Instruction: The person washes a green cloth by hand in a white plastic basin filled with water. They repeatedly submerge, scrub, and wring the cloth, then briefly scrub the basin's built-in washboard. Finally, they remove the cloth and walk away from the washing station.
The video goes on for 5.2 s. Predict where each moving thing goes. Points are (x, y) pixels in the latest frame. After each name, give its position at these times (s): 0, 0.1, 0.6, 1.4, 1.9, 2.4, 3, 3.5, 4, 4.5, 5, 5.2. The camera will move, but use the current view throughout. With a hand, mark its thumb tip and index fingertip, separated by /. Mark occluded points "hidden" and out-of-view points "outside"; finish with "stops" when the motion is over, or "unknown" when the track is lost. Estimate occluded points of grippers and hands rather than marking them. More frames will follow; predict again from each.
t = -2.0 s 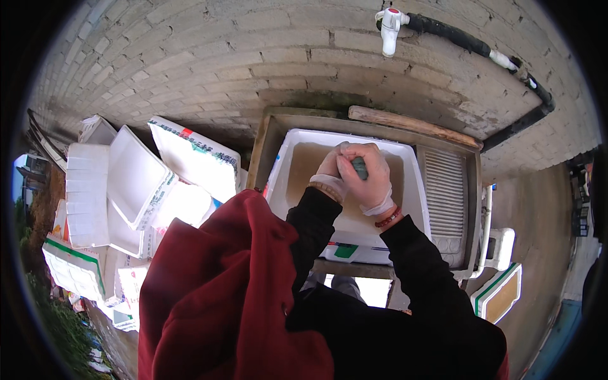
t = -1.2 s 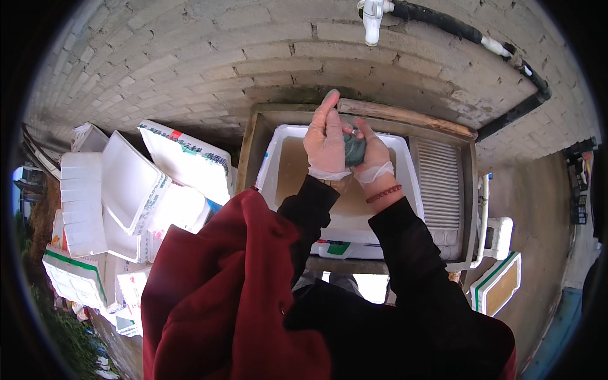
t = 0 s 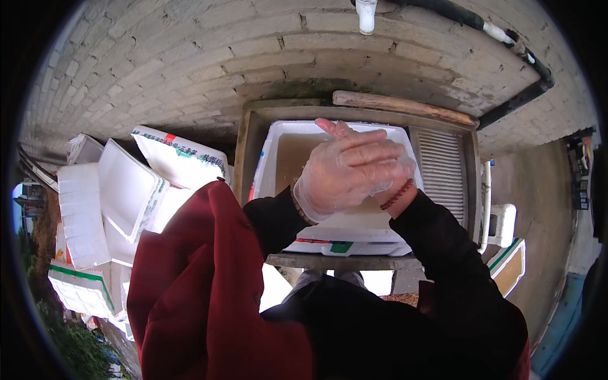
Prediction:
green cloth: hidden hidden hidden (346, 157) (339, 146) (344, 143) hidden hidden hidden hidden hidden hidden
left hand: (372, 169)/(399, 163) (380, 202)/(405, 207) (376, 250)/(390, 253) (335, 134)/(344, 100) (320, 129)/(306, 114) (313, 119)/(296, 90) (384, 190)/(409, 186) (377, 242)/(405, 249) (375, 233)/(414, 247) (386, 242)/(391, 240) (393, 247)/(381, 236) (394, 249)/(383, 239)
right hand: (343, 121)/(325, 116) (333, 126)/(310, 128) (310, 158)/(297, 171) (364, 118)/(336, 124) (342, 131)/(354, 96) (360, 103)/(359, 101) (341, 141)/(325, 146) (322, 171)/(311, 185) (322, 151)/(308, 177) (315, 156)/(306, 173) (329, 171)/(322, 186) (335, 176)/(328, 191)

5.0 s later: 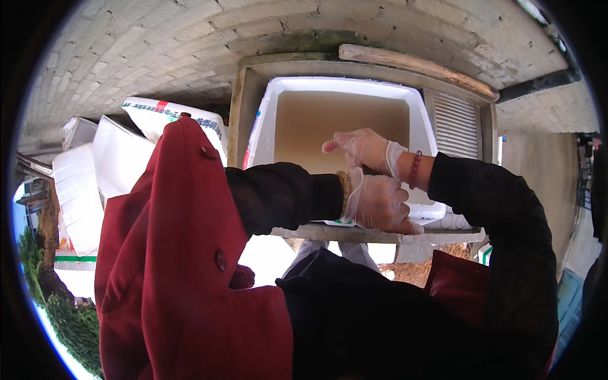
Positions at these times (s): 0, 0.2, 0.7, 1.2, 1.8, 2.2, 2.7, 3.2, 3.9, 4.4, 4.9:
green cloth: hidden hidden hidden (396, 184) (387, 183) (412, 174) (454, 220) (471, 248) (494, 253) (522, 252) (545, 218)
left hand: (405, 226)/(393, 213) (406, 227)/(395, 215) (416, 232)/(412, 226) (416, 227)/(416, 227) (408, 233)/(405, 215) (412, 223)/(418, 230) (484, 189)/(492, 166) (460, 245)/(475, 237) (498, 243)/(502, 231) (520, 238)/(512, 236) (536, 204)/(533, 209)
right hand: (336, 133)/(328, 150) (343, 139)/(334, 156) (358, 148)/(349, 163) (369, 146)/(359, 161) (364, 153)/(360, 152) (400, 134)/(383, 138) (472, 226)/(446, 214) (480, 263)/(476, 240) (495, 258)/(492, 252) (532, 268)/(528, 263) (560, 219)/(554, 218)

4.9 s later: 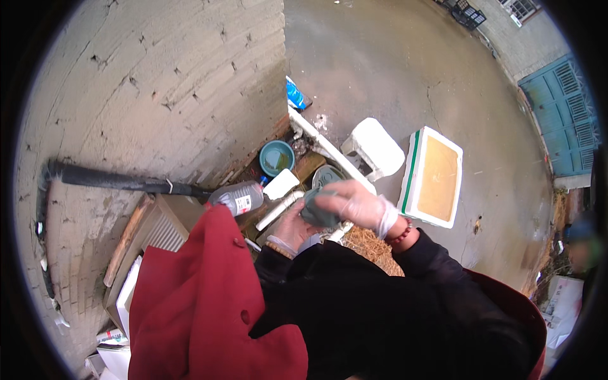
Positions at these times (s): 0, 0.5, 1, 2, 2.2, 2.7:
green cloth: (320, 208) (349, 37) (336, 15) outside outside outside
left hand: (298, 199)/(315, 197) (276, 119)/(288, 123) (320, 62)/(322, 70) outside outside outside
right hand: (321, 201)/(319, 204) (367, 1)/(353, 10) outside/(332, 11) outside outside outside

